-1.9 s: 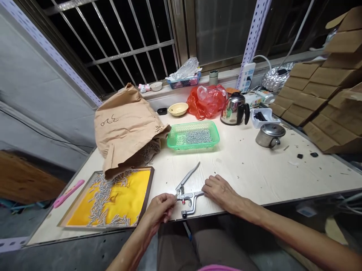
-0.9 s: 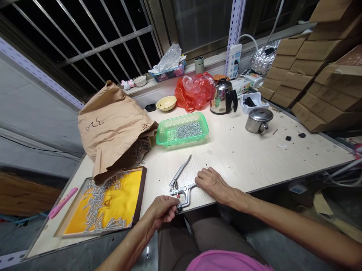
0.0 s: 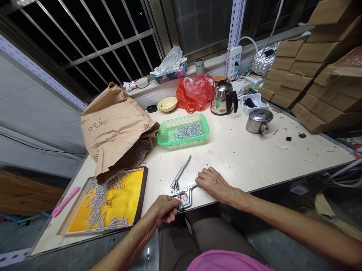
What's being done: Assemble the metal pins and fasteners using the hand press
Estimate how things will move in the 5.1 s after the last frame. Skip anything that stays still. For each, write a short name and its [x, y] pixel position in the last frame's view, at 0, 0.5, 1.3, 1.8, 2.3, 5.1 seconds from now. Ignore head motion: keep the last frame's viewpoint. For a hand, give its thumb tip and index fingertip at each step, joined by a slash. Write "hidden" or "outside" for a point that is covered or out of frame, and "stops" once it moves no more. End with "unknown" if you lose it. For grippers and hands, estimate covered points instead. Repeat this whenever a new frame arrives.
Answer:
silver hand press pliers: [183, 188] [184, 189] [185, 188] [193, 182] [194, 180] hidden
pile of metal pins: [100, 201] [100, 201] [100, 201] [100, 201] [100, 201] [109, 207]
left hand: [185, 202]/[178, 209] [186, 201]/[178, 209] [183, 195]/[181, 194] [194, 186]/[193, 172] [194, 180]/[194, 181] [115, 197]/[114, 186]
right hand: [200, 182]/[200, 185] [202, 191]/[187, 165] [196, 188]/[196, 174] [203, 187]/[199, 174] [198, 178]/[200, 177] unknown

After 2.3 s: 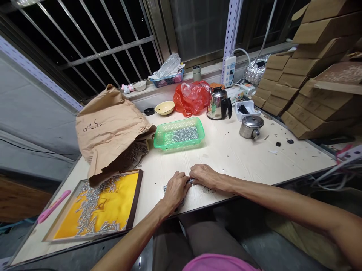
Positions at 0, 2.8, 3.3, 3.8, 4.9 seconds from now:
silver hand press pliers: [189, 184] hidden [169, 198] stops
pile of metal pins: [90, 206] [89, 216] [92, 227] [101, 223] [91, 229]
left hand: [189, 183]/[189, 184] [107, 201]/[107, 190] [88, 222]/[94, 217] [92, 204]/[94, 205] [75, 205]/[79, 202]

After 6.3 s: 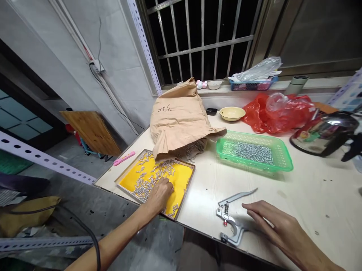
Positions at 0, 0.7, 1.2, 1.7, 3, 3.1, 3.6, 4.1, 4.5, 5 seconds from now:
silver hand press pliers: [231, 219] [231, 219] [231, 219] [233, 215] [237, 213] [237, 213] [235, 212] [247, 214] [249, 217] [234, 216]
small metal pin: hidden [180, 186] [172, 186] hidden [228, 223] [228, 223] [226, 223] hidden hidden hidden
left hand: [171, 189]/[170, 192] [180, 184]/[176, 185] [175, 185]/[171, 184] [219, 211]/[210, 212] [237, 226]/[221, 227] [238, 227]/[222, 227] [229, 222]/[222, 229] [242, 221]/[251, 202] [254, 223]/[250, 217] [223, 201]/[223, 195]
right hand: [253, 213]/[244, 208] [184, 187]/[183, 195] [174, 185]/[178, 192] [235, 209]/[231, 205] [260, 222]/[264, 218] [254, 221]/[253, 199] [250, 222]/[252, 202] [256, 230]/[255, 206] [255, 220]/[258, 220] [260, 221]/[252, 212]

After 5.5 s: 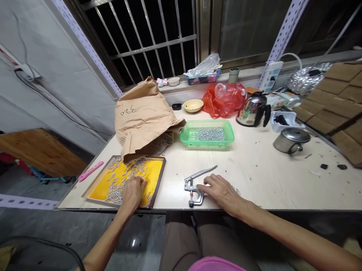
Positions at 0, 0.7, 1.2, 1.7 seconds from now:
left hand: [144, 181]/[143, 184] [173, 182]/[171, 184] [192, 189]/[187, 196] [194, 191]/[187, 199]
right hand: [207, 190]/[201, 191] [195, 152]/[192, 153] [211, 191]/[209, 186] [217, 190]/[214, 194]

